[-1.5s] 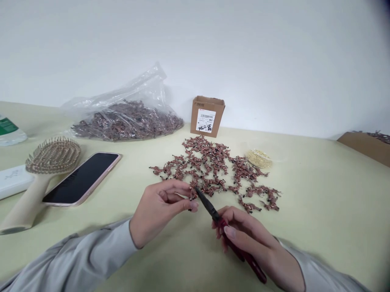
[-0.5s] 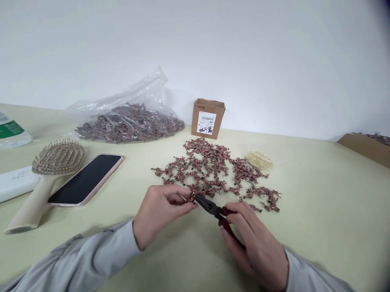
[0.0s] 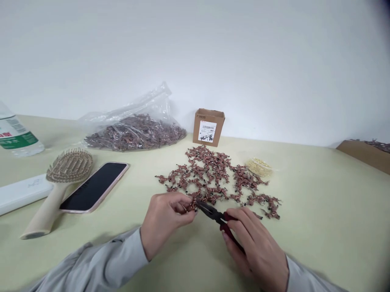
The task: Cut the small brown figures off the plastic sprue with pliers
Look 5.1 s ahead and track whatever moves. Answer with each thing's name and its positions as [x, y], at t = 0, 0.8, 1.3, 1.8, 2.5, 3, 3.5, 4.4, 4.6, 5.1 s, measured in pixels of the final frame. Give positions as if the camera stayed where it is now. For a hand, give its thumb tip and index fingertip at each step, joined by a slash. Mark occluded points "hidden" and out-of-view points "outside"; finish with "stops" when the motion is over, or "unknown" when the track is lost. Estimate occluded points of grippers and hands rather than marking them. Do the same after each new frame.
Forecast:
red-handled needle-nose pliers: [224, 222] [227, 217] [232, 218] [241, 207] [264, 180] [264, 181] [221, 173] [249, 166] [245, 173] hidden
small brown plastic figure: [191, 206] [196, 199] [197, 179] [202, 162] [211, 132] [199, 141] [195, 145] hidden hidden hidden
left hand: [193, 211]/[193, 208] [202, 208]/[197, 201] [202, 183]/[203, 177] [204, 177]/[210, 198] [222, 142]/[208, 132] [211, 156]/[202, 140] [198, 149]/[199, 145] [221, 146]/[230, 156] [219, 160]/[218, 173] [213, 102]/[213, 100]
right hand: [228, 233]/[223, 230] [231, 228]/[223, 225] [227, 220]/[228, 229] [245, 201]/[240, 228] [270, 198]/[257, 196] [259, 196]/[247, 208] [218, 186]/[212, 191] [251, 164]/[247, 180] [251, 171]/[250, 189] unknown

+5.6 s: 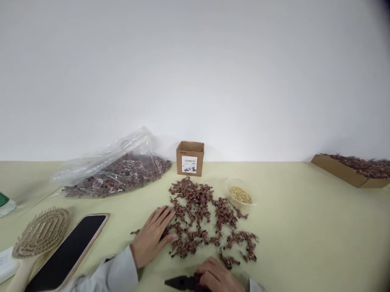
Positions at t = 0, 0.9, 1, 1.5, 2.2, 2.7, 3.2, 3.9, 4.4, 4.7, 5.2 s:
small brown plastic figure: hidden [172, 236] [170, 236] outside [195, 284] [195, 288] [191, 286] [191, 276] stops
left hand: [173, 236]/[177, 214] [176, 241]/[181, 235] [176, 238]/[180, 236] [189, 280]/[198, 282] [194, 283]/[203, 282] [195, 290]/outside outside/[196, 290] outside/[200, 272] [198, 290]/[201, 267] [200, 290]/[202, 269] outside/[201, 275]

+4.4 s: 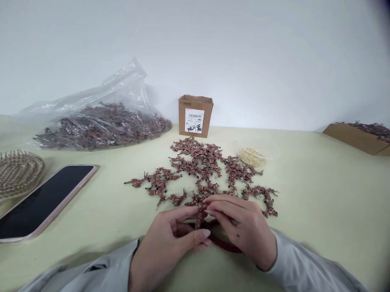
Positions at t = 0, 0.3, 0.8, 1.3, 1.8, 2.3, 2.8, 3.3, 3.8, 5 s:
small brown plastic figure: [201, 216] [201, 216] [201, 218] [201, 219] [201, 218] [194, 207] [178, 207] [177, 205] [181, 207] [195, 222]
left hand: [210, 234]/[210, 213] [213, 233]/[212, 215] [212, 237]/[212, 220] [213, 234]/[214, 219] [212, 233]/[218, 214] [201, 215]/[198, 204] [185, 214]/[183, 208] [185, 211]/[183, 207] [186, 213]/[183, 205] [200, 226]/[203, 220]
right hand: [216, 210]/[204, 214] [215, 211]/[203, 215] [215, 213]/[204, 217] [215, 214]/[205, 218] [214, 212]/[205, 218] [217, 203]/[209, 203] [200, 216]/[195, 219] [196, 213]/[192, 223] [203, 206]/[198, 209] [200, 205]/[197, 208]

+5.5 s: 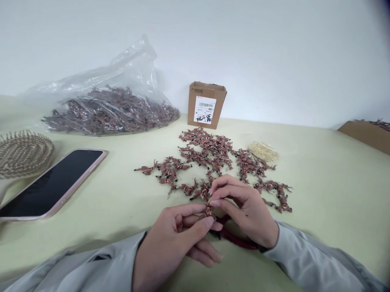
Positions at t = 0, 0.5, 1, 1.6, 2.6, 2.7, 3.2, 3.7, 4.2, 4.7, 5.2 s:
left hand: [216, 218]/[220, 213] [216, 217]/[221, 211] [217, 220]/[220, 210] [215, 216]/[219, 211] [216, 218]/[220, 213] [215, 217]/[220, 213] [215, 216]/[219, 214] [217, 219]/[221, 216] [216, 218]/[221, 215] [216, 218]/[224, 220] [216, 216]/[225, 229]
right hand: [215, 201]/[211, 206] [214, 202]/[210, 207] [212, 206]/[207, 209] [214, 201]/[207, 198] [209, 204]/[201, 198] [209, 204]/[201, 198] [208, 207]/[203, 199] [208, 210]/[205, 203] [210, 211]/[206, 204] [212, 208]/[208, 204] [214, 211]/[209, 202]

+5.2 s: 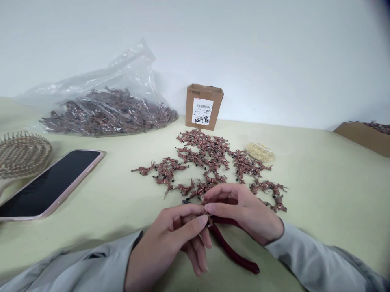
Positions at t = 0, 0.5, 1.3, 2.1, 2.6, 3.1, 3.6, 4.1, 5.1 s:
small brown plastic figure: [206, 212] [207, 208] [204, 210] [196, 210] [197, 213] [199, 217] [203, 220] [203, 221] [201, 222]
left hand: [211, 215]/[219, 228] [206, 208]/[208, 236] [208, 218]/[208, 198] [202, 212]/[206, 200] [202, 212]/[205, 200] [203, 214]/[200, 206] [209, 220]/[205, 211] [210, 220]/[207, 211] [209, 222]/[206, 214]
right hand: [209, 210]/[204, 202] [213, 199]/[201, 194] [210, 201]/[206, 208] [269, 153]/[269, 151] [265, 153]/[265, 153] [265, 138]/[264, 138] [210, 198]/[207, 202] [209, 200]/[207, 206] [208, 202]/[202, 210]

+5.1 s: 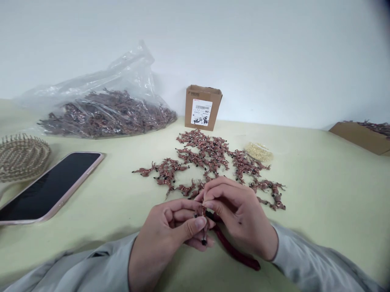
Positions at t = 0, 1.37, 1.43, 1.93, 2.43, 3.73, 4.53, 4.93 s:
red-handled needle-nose pliers: [219, 229] [221, 227] [221, 228] [281, 236] [287, 217] [269, 218] stops
small brown plastic figure: [203, 221] [201, 216] [201, 216] [204, 221] [210, 228] [209, 230] stops
left hand: [211, 221]/[208, 213] [207, 215]/[201, 203] [207, 215]/[201, 203] [212, 219]/[207, 205] [214, 230]/[210, 214] [215, 229]/[213, 214] [216, 231]/[214, 215] [215, 236]/[212, 221]
right hand: [210, 201]/[204, 209] [218, 246]/[219, 237] [223, 242]/[221, 236] [287, 248]/[288, 251] [324, 251]/[292, 226] [291, 238]/[274, 228] [290, 238]/[275, 232] [293, 242]/[271, 228]

